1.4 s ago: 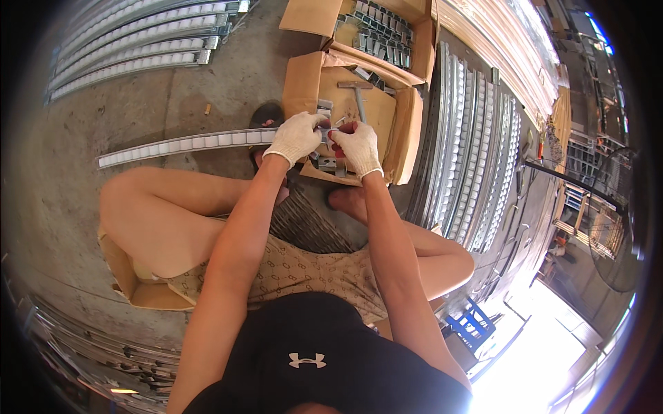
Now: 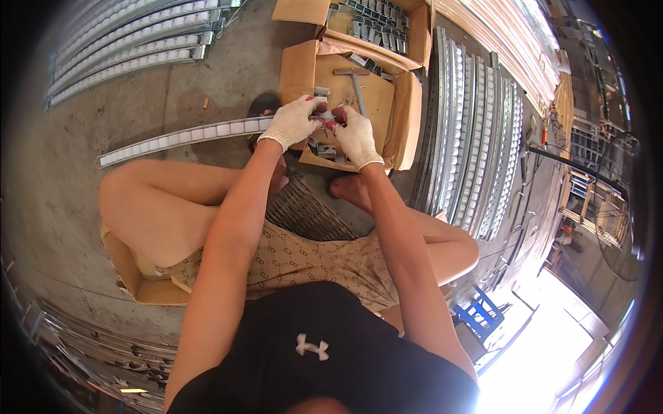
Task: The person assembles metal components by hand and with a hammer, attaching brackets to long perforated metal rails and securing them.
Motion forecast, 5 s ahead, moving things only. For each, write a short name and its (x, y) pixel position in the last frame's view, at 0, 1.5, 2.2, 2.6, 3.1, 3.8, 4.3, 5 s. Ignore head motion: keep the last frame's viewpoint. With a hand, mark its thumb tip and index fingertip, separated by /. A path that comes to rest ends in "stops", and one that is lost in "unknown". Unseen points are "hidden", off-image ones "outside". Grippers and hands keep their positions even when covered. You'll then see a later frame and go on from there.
long metal rail with white rollers: (215, 131) (214, 132) (224, 133) (231, 129) (231, 128) (224, 128) stops
left hand: (319, 124)/(323, 105) (324, 132)/(324, 114) (320, 135)/(317, 117) (318, 135)/(316, 117) (317, 132)/(318, 111) stops
right hand: (332, 123)/(336, 115) (331, 132)/(339, 119) (330, 139)/(336, 128) (328, 140)/(334, 125) (328, 134)/(334, 123) (332, 123)/(336, 118) (331, 119)/(335, 121) (325, 122)/(331, 123)

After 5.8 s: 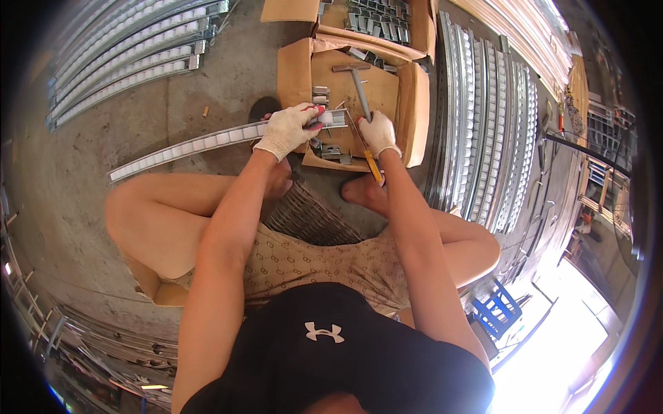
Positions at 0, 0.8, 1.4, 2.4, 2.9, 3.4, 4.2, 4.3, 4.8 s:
long metal rail with white rollers: (226, 137) (224, 139) (224, 139) (242, 132) (243, 132) (243, 134) (246, 135) (244, 136) (237, 129)
metal-handled hammer: (362, 96) (349, 141) (368, 138) (427, 117) stops
small metal bracket: hidden hidden hidden hidden (336, 152) (343, 104) (335, 111) (335, 118) (333, 113)
left hand: (318, 128)/(318, 111) (318, 127)/(319, 110) (317, 132)/(317, 111) (311, 133)/(309, 102) (327, 133)/(327, 101) (327, 136)/(326, 103) stops
right hand: (359, 116)/(367, 121) (363, 176)/(361, 167) (374, 167)/(375, 158) (334, 150)/(337, 147) (344, 155)/(345, 147) (352, 100)/(351, 115) (344, 104)/(345, 106) stops

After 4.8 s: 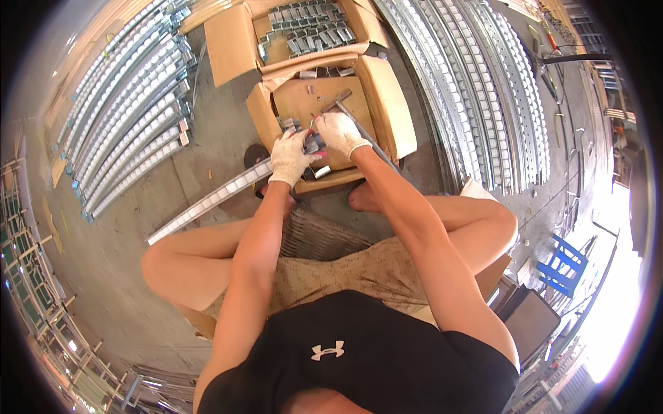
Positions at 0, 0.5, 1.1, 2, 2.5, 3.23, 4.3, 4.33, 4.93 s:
long metal rail with white rollers: (236, 184) (237, 190) (237, 187) (237, 183) (239, 183) (230, 186) (225, 184) (221, 188) (222, 183)
metal-handled hammer: (357, 124) (357, 124) (337, 116) (339, 159) (349, 163) (355, 189) (343, 197) (336, 196) (355, 133)
left hand: (321, 161)/(308, 135) (323, 164)/(310, 138) (325, 160)/(314, 133) (323, 155)/(316, 129) (319, 158)/(312, 133) (255, 182)/(250, 163) (257, 171)/(255, 154) (255, 172)/(254, 155) (257, 177)/(249, 153)
right hand: (322, 128)/(324, 128) (323, 134)/(327, 134) (341, 114)/(348, 112) (354, 180)/(356, 165) (353, 170)/(353, 167) (359, 172)/(355, 165) (357, 167)/(357, 156) (356, 167)/(355, 157) (358, 143)/(368, 133)

